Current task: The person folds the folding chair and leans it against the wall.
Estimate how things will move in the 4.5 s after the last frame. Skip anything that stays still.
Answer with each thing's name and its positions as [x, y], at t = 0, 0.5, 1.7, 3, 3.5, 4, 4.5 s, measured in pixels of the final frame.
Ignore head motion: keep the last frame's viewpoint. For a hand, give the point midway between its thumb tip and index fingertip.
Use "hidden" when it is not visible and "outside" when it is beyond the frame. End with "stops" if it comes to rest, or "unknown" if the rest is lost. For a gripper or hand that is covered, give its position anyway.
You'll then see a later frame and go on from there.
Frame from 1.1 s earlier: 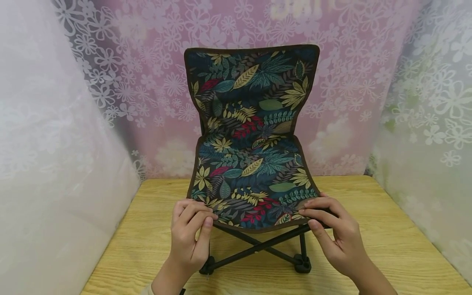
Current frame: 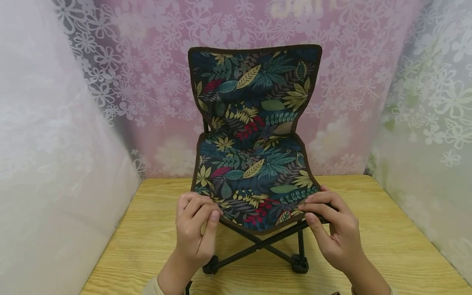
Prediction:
left hand: [224, 213] [225, 211] [226, 200] [234, 194] [231, 195] [232, 195] [233, 189]
right hand: [307, 210] [306, 207] [299, 196] [308, 188] [314, 193] [312, 191] [306, 187]

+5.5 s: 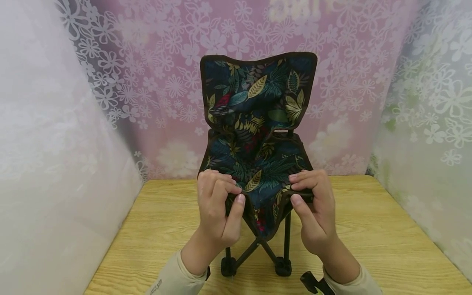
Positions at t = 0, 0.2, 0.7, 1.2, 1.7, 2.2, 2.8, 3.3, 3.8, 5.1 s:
left hand: [244, 194] [245, 192] [255, 187] [261, 186] [265, 184] [265, 183] [264, 186] [257, 186] [258, 186] [259, 182]
right hand: [299, 190] [298, 188] [292, 185] [288, 183] [290, 182] [296, 182] [301, 185] [301, 185] [302, 186] [296, 184]

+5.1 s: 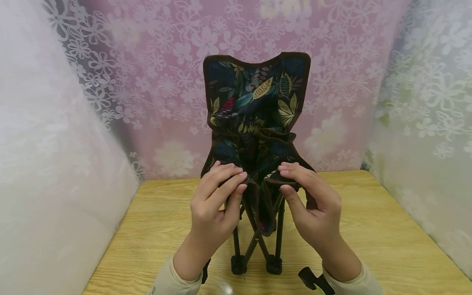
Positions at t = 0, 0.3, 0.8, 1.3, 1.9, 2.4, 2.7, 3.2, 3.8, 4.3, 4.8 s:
left hand: [251, 180] [253, 176] [253, 175] [255, 174] [256, 173] [256, 173] [256, 174] [252, 177] [245, 179] [244, 184] [239, 189]
right hand: [288, 181] [282, 179] [276, 178] [273, 177] [272, 177] [272, 177] [274, 177] [276, 175] [282, 176] [287, 179] [291, 182]

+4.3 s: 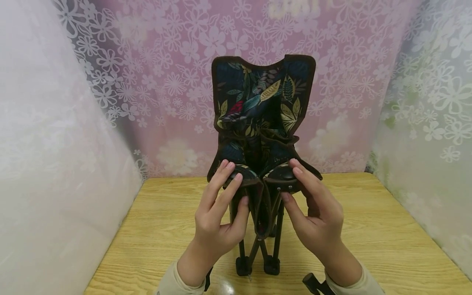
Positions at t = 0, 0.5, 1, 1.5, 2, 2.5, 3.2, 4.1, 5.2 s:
left hand: [249, 186] [244, 191] [241, 195] [240, 199] [239, 202] [240, 204] [239, 208] [237, 210] [236, 212]
right hand: [293, 182] [297, 186] [301, 192] [300, 197] [295, 203] [294, 206] [291, 210] [290, 214] [289, 217]

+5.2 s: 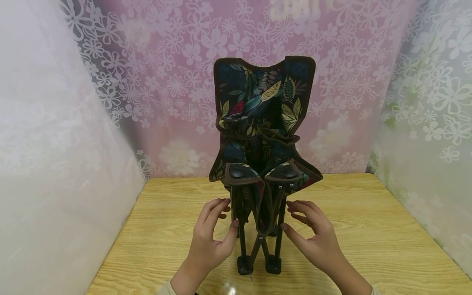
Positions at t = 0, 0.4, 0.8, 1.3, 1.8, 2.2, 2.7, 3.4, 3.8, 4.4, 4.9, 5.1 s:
left hand: [238, 210] [239, 213] [240, 217] [241, 222] [244, 226] [249, 231] [249, 232] [248, 235] [247, 238] [247, 243] stops
right hand: [290, 215] [289, 218] [289, 219] [288, 219] [286, 221] [282, 226] [280, 231] [278, 236] [278, 239] [277, 245] [278, 249] [279, 251]

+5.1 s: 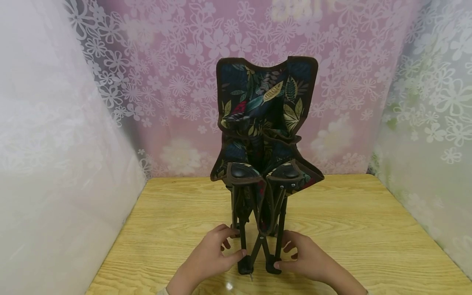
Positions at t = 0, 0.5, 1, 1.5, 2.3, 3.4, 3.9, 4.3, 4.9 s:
left hand: [249, 243] [249, 247] [249, 252] [250, 258] [251, 262] [251, 269] stops
right hand: [279, 251] [277, 251] [277, 255] [277, 258] [277, 261] stops

